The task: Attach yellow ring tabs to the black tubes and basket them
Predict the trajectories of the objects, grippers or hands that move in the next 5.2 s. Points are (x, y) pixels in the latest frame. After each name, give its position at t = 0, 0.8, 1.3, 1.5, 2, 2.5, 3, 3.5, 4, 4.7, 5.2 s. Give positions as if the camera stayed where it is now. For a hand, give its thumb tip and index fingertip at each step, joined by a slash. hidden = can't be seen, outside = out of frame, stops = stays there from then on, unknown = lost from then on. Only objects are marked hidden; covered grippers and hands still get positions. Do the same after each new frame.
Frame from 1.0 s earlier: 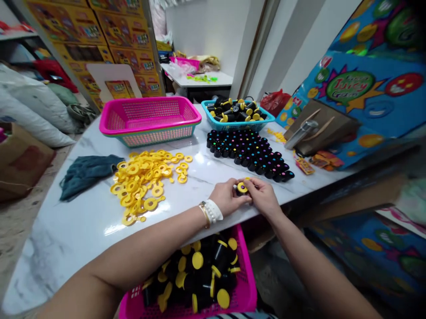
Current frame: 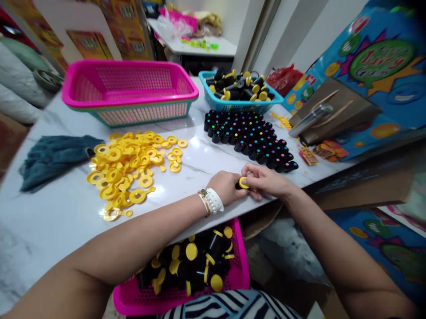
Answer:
black tube: hidden hidden hidden hidden hidden hidden (233, 179) (238, 179) (236, 182) (237, 184) (239, 240)
yellow ring tab: hidden hidden hidden hidden (243, 182) (250, 183) (242, 178) (242, 174) (242, 180) (243, 183) (244, 234)
yellow ring tab: hidden hidden (187, 155) (205, 150) stops
left hand: (248, 190)/(244, 188) (169, 182)/(162, 177) (178, 161)/(178, 158) (167, 161)/(166, 161) (233, 180)/(231, 184) (243, 149)/(234, 143) (237, 186)/(234, 181) (246, 176)/(240, 179) (242, 188)/(243, 184) (243, 188)/(239, 187) (240, 253)/(242, 220)
right hand: (242, 180)/(245, 178) (233, 228)/(233, 232) (235, 216)/(234, 219) (242, 211)/(240, 215) (239, 185)/(237, 173) (252, 179)/(250, 180) (245, 170)/(246, 175) (241, 171)/(244, 175) (246, 172)/(244, 179) (235, 177)/(240, 177) (243, 243)/(244, 227)

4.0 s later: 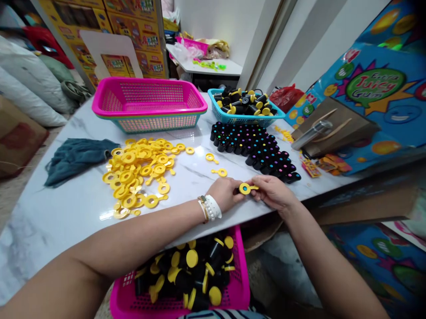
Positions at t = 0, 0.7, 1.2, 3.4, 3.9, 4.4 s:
black tube: (238, 190) (239, 191) (241, 248) hidden hidden hidden
yellow ring tab: (245, 188) (246, 190) (245, 241) hidden hidden hidden
left hand: (244, 196)/(246, 192) (246, 196)/(241, 195) (242, 260)/(244, 227) (198, 207)/(200, 200) (225, 152)/(216, 149) (230, 190)/(226, 177)
right hand: (249, 179)/(247, 187) (238, 185)/(243, 184) (245, 250)/(246, 234) (218, 184)/(216, 180) (246, 200)/(235, 202) unknown

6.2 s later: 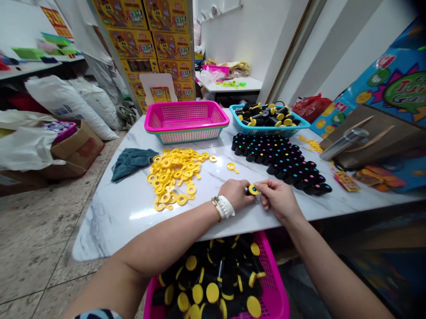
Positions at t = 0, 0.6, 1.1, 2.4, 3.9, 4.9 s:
yellow ring tab: (231, 167) (231, 167) (231, 167) (240, 180) (240, 190) (238, 188)
left hand: (255, 198)/(250, 192) (256, 186)/(253, 192) (258, 195)/(252, 194) (233, 181)/(237, 183) (239, 196)/(239, 192) (242, 195)/(240, 196)
right hand: (255, 183)/(256, 187) (257, 185)/(259, 188) (266, 188)/(260, 185) (244, 190)/(242, 174) (240, 184)/(237, 182) (237, 182)/(241, 188)

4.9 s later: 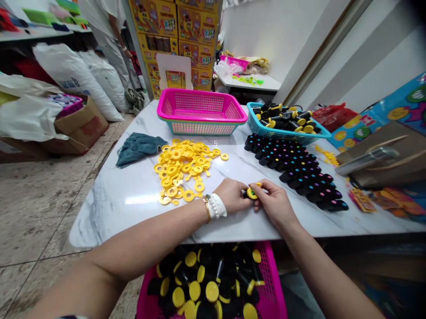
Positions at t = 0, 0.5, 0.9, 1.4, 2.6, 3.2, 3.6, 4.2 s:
black tube: (245, 193) (245, 193) (247, 198) (254, 239) hidden hidden hidden hidden
yellow ring tab: (252, 192) (253, 192) (254, 197) (264, 243) hidden hidden hidden hidden
black tube: hidden hidden hidden hidden (263, 162) (249, 186) stops
yellow ring tab: (224, 157) (224, 157) (224, 157) (224, 157) (271, 185) (254, 186) stops
left hand: (255, 200)/(251, 200) (260, 202)/(250, 196) (256, 203)/(251, 202) (229, 206)/(226, 190) (264, 167)/(257, 164) (254, 193)/(250, 190) stops
right hand: (252, 185)/(254, 192) (259, 184)/(251, 189) (251, 193)/(251, 191) (257, 246)/(253, 236) (279, 181)/(280, 187) (257, 178)/(262, 184) stops

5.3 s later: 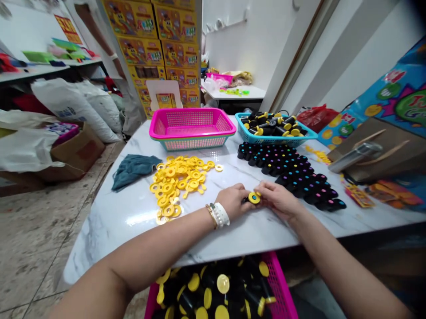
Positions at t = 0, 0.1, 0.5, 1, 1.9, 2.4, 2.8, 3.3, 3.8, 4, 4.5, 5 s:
black tube: (247, 199) (248, 198) (249, 202) (245, 198) (243, 198) (244, 195) (247, 210) hidden hidden hidden hidden hidden
yellow ring tab: (254, 198) (254, 198) (253, 199) (252, 196) (250, 196) (251, 195) (255, 210) hidden hidden hidden hidden hidden
black tube: hidden hidden hidden hidden hidden hidden hidden hidden (235, 151) (237, 162) (245, 186) (250, 186)
yellow ring tab: hidden hidden hidden hidden (267, 203) (267, 203) (259, 196) (269, 189) (271, 194) (269, 194) (254, 185) (256, 184)
left hand: (256, 206)/(253, 200) (256, 206)/(254, 200) (255, 207)/(251, 204) (252, 206)/(247, 200) (252, 206)/(248, 203) (252, 206)/(248, 202) (255, 225)/(249, 218) (267, 246)/(269, 243) (241, 156)/(236, 151) (240, 167)/(237, 163) (253, 192)/(251, 188) (253, 180)/(250, 189)
right hand: (254, 188)/(258, 195) (249, 192)/(254, 195) (241, 236)/(241, 224) (165, 291)/(162, 289) (257, 185)/(255, 191) (250, 199)/(251, 194) (264, 198)/(264, 197) (269, 190)/(267, 191) (269, 188)/(269, 192) (268, 189)/(269, 192) (252, 177)/(257, 181) (252, 177)/(258, 182)

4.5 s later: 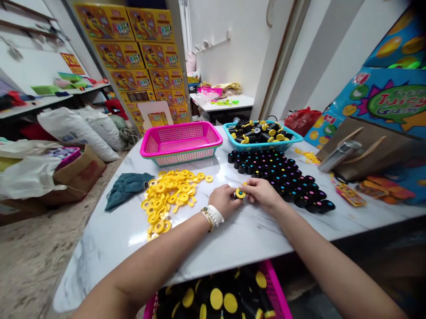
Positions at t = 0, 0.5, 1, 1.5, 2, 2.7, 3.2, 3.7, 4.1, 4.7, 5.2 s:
black tube: (234, 195) (239, 195) (235, 194) (237, 194) (241, 227) hidden hidden hidden hidden hidden hidden
yellow ring tab: (240, 193) (243, 192) (241, 191) (243, 193) (244, 216) hidden hidden hidden hidden hidden hidden
black tube: hidden hidden hidden (231, 157) (231, 157) (231, 157) (228, 162) (223, 196) stops
yellow ring tab: (209, 179) (209, 179) (209, 179) (209, 179) (216, 181) (227, 184) (233, 190) (233, 190) (235, 194) (225, 195) (225, 196)
left hand: (243, 200)/(241, 197) (241, 189)/(240, 197) (244, 198)/(243, 196) (245, 200)/(245, 199) (220, 194)/(220, 191) (220, 177)/(222, 174) (230, 165)/(227, 161) (227, 201)/(227, 194) (232, 204)/(226, 197) stops
right hand: (238, 186)/(244, 190) (238, 185)/(246, 190) (244, 182)/(246, 189) (240, 192)/(244, 190) (239, 226)/(236, 220) (226, 186)/(223, 182) (235, 193)/(230, 188) (235, 187)/(233, 186) (232, 190)/(237, 187) (226, 188)/(231, 191) (226, 189)/(233, 193)

